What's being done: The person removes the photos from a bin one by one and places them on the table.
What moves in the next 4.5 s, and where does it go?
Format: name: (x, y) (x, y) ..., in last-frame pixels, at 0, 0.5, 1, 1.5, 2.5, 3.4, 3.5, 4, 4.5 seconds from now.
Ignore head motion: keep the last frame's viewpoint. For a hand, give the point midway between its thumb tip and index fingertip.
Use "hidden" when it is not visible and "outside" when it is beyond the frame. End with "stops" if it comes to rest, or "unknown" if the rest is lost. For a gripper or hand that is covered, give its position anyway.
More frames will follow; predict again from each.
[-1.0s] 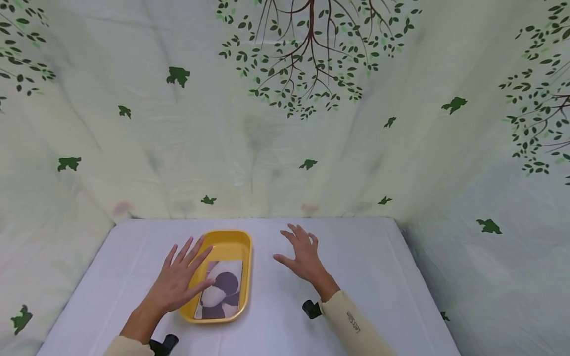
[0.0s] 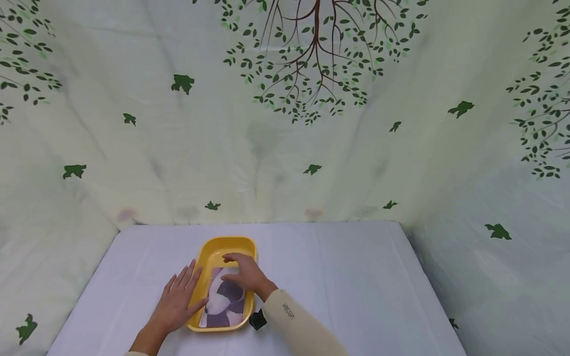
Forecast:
panda plush photo: (224, 297) (224, 297) (221, 298) (221, 298) (222, 295) (280, 252) (286, 254) (288, 265) (284, 268)
right hand: (214, 267) (212, 264) (214, 270) (211, 267) (214, 267) (278, 227) (284, 229) (282, 241) (278, 245)

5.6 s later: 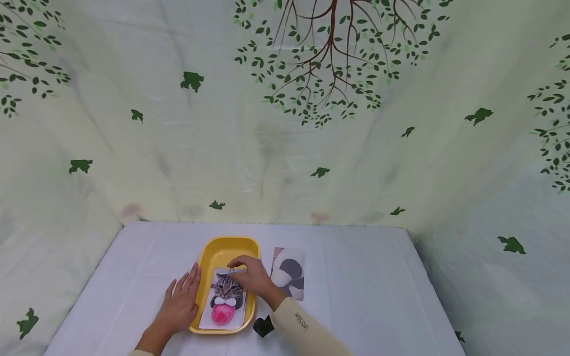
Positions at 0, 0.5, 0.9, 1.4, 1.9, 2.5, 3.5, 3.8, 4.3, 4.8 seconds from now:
photo of tabby cat with pink ball: (224, 300) (224, 300) (221, 299) (222, 299) (221, 300) (220, 302) (221, 303) (221, 304) (262, 267) (323, 268)
right hand: (221, 270) (211, 277) (213, 279) (214, 277) (212, 276) (213, 272) (214, 273) (215, 276) (264, 241) (318, 244)

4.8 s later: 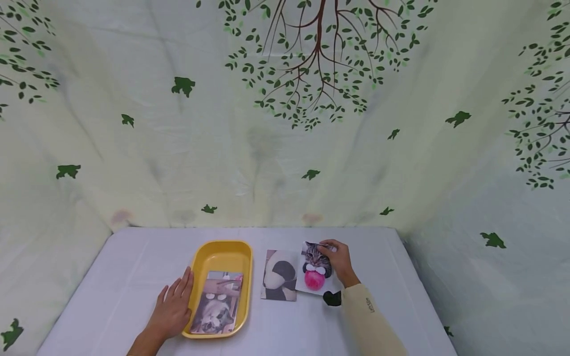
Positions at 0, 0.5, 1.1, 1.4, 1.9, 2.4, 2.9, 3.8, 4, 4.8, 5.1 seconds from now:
brownish photo of lying cat: (216, 306) (216, 306) (216, 306) (216, 306) (216, 306) (215, 307) (214, 308) (212, 306) (212, 305) (267, 251) (311, 245)
right hand: (310, 246) (307, 256) (306, 253) (286, 251) (213, 275) (202, 284) (205, 284) (203, 284) (204, 283) (264, 228) (304, 223)

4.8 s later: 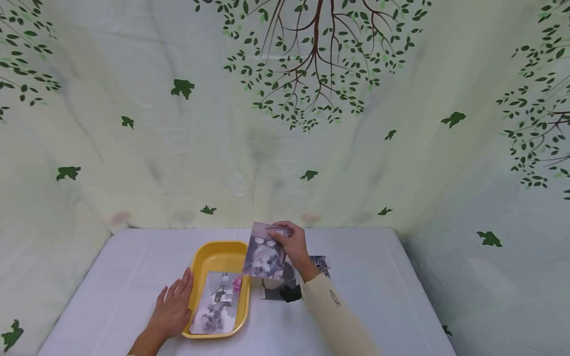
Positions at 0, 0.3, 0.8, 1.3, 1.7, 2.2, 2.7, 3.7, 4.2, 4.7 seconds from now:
brownish photo of lying cat: (266, 251) (309, 245) (348, 266) (352, 278) stops
right hand: (263, 228) (302, 224) (338, 245) (342, 259) (341, 257) (341, 257) (315, 243) (208, 270) (208, 278) (208, 279)

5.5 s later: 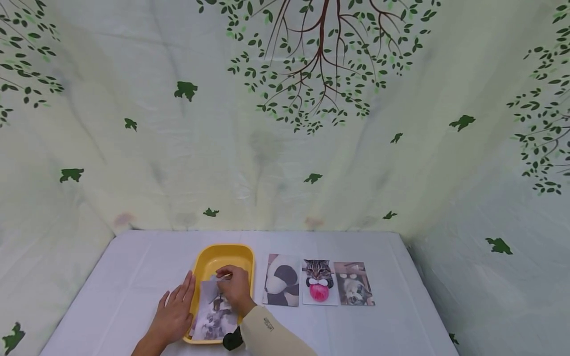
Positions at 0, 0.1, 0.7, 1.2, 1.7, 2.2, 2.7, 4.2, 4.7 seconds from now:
pale gray kitten photo with pink flower: (216, 310) (215, 310) (215, 311) (216, 307) (216, 304) (230, 282) (282, 267) (392, 287) (393, 288)
right hand: (209, 278) (208, 277) (208, 279) (208, 283) (211, 275) (229, 252) (280, 237) (383, 260) (385, 264)

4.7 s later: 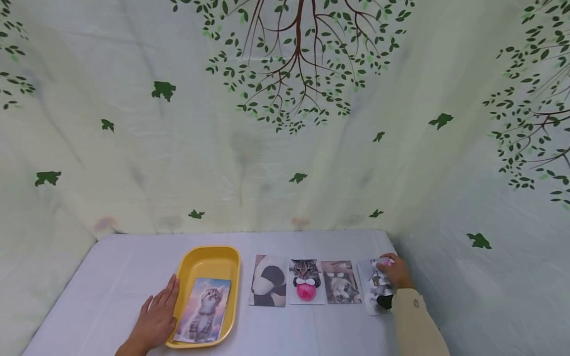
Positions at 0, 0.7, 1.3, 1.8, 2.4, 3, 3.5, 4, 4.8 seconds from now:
right hand: (371, 262) (369, 263) (336, 252) (272, 263) (216, 272) (197, 278) (194, 280) stops

